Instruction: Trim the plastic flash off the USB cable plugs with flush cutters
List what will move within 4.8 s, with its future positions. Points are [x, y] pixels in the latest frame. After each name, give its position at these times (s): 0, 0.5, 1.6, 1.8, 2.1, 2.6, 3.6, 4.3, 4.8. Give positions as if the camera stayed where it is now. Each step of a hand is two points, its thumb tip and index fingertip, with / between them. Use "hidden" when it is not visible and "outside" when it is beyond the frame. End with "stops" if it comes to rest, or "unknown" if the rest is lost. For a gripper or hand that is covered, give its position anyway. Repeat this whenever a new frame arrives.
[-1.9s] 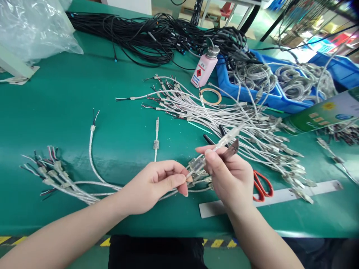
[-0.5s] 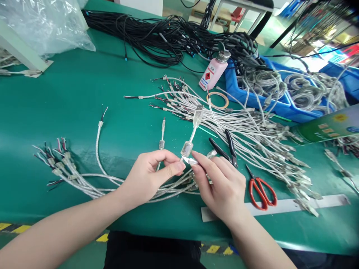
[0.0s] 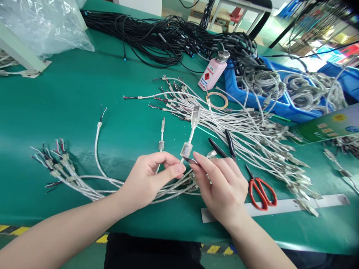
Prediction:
thin metal blade: [192, 162] [190, 162] [201, 162] [203, 159] [209, 159] [213, 158] [231, 149] [228, 147] [224, 123]
silver USB cable with clear plug: [186, 150] [185, 150] [187, 153] [188, 152] [166, 132] [182, 152] [197, 170] [190, 159] [172, 139]
silver USB cable with clear plug: [161, 145] [161, 145] [161, 145] [161, 145] [162, 141] [165, 134] [186, 146] [185, 143] [163, 131]
left hand: [185, 165]/[181, 173] [184, 165]/[182, 172] [185, 169]/[182, 173] [185, 169]/[181, 172] [171, 150]/[162, 152] [175, 159]/[163, 154] [194, 183]/[187, 178] [190, 163]/[185, 165] [171, 141]/[177, 142]
right hand: [194, 165]/[193, 154] [194, 167]/[190, 156] [200, 166]/[197, 155] [203, 165]/[198, 155] [209, 165]/[202, 155] [210, 162]/[200, 157] [203, 154]/[204, 164] [205, 152]/[196, 148] [216, 140]/[209, 131]

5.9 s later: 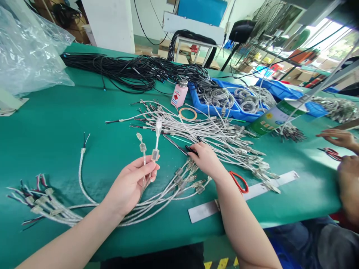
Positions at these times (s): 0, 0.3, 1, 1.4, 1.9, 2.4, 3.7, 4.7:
black-handled flush cutters: [194, 149] [202, 144] [172, 170] [171, 171] [172, 171] [168, 176] [171, 165] [176, 168]
silver USB cable with clear plug: [155, 155] [160, 161] [170, 166] [171, 167] [172, 168] [171, 168] [172, 169] [174, 172]
silver USB cable with clear plug: [143, 148] [145, 148] [155, 151] [156, 153] [157, 153] [154, 151] [163, 156] [169, 159]
left hand: [159, 162]/[156, 160] [163, 167]/[160, 163] [168, 175]/[165, 171] [170, 179]/[166, 175] [171, 177]/[167, 174] [171, 174]/[167, 172] [172, 176]/[168, 175] [172, 180]/[171, 179]
right hand: [190, 150]/[190, 150] [205, 141]/[199, 141] [170, 176]/[164, 163] [170, 176]/[164, 166] [172, 174]/[165, 168] [168, 179]/[162, 166] [177, 163]/[168, 164] [179, 164]/[181, 179]

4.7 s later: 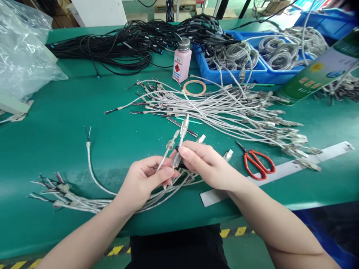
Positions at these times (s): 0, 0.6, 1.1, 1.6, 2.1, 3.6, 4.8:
black-handled flush cutters: [179, 155] [181, 152] [175, 157] [186, 143] [173, 159] [207, 132] [174, 159]
silver USB cable with clear plug: [177, 160] [174, 158] [173, 158] [177, 159] [171, 156] [189, 167] hidden
silver USB cable with clear plug: [170, 145] [162, 140] [168, 142] [166, 141] [162, 140] [174, 140] [172, 156]
left hand: [175, 168]/[175, 166] [175, 167]/[172, 164] [173, 163]/[173, 166] [177, 164]/[174, 164] [172, 161]/[170, 161] [165, 164]/[180, 157] [172, 163]/[171, 156]
right hand: [180, 150]/[185, 166] [183, 142]/[168, 147] [179, 154]/[174, 158] [179, 144]/[182, 151] [176, 156]/[165, 152] [204, 126]/[200, 131] [174, 163]/[164, 147]

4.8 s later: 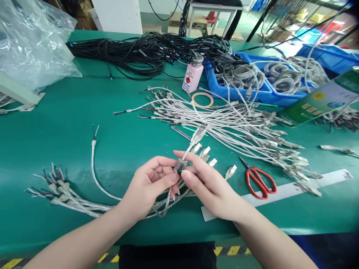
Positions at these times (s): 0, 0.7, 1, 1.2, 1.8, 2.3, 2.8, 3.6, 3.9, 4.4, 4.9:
black-handled flush cutters: [182, 170] [188, 158] [191, 158] [193, 157] [197, 155] [198, 154] [187, 158] [180, 171] [182, 171] [187, 161] [184, 158]
silver USB cable with clear plug: [181, 166] [185, 169] [186, 170] [189, 172] [196, 173] [194, 171] [179, 165] [180, 170] [181, 168] [184, 171] [181, 166]
left hand: [180, 173]/[178, 165] [186, 177]/[181, 168] [188, 177]/[180, 167] [190, 186]/[182, 182] [181, 174]/[186, 166] [187, 176]/[186, 168] [178, 172]/[174, 168] [183, 180]/[177, 175] [179, 175]/[179, 171] [186, 176]/[187, 181] [183, 174]/[179, 171]
right hand: [183, 174]/[173, 155] [186, 161]/[182, 163] [184, 160]/[188, 165] [186, 158]/[192, 166] [191, 153]/[201, 168] [190, 156]/[201, 169] [195, 153]/[182, 154] [179, 177]/[177, 172] [184, 173]/[175, 161] [190, 158]/[180, 163] [191, 158]/[177, 158]

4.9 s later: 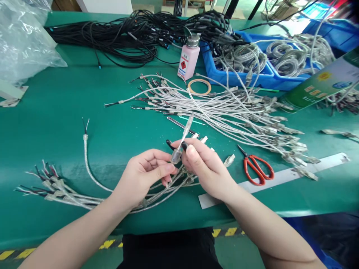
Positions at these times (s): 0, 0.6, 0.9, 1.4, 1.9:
black-handled flush cutters: [179, 148] [174, 161] [177, 160] [174, 155] [176, 158]
left hand: [178, 165]/[174, 161] [176, 168]/[171, 166] [174, 168]/[173, 168] [173, 168]/[174, 170] [173, 165]/[174, 166]
right hand: [185, 148]/[172, 148] [174, 165]/[168, 155] [177, 161]/[174, 160] [178, 158]/[175, 163] [176, 162]/[171, 160]

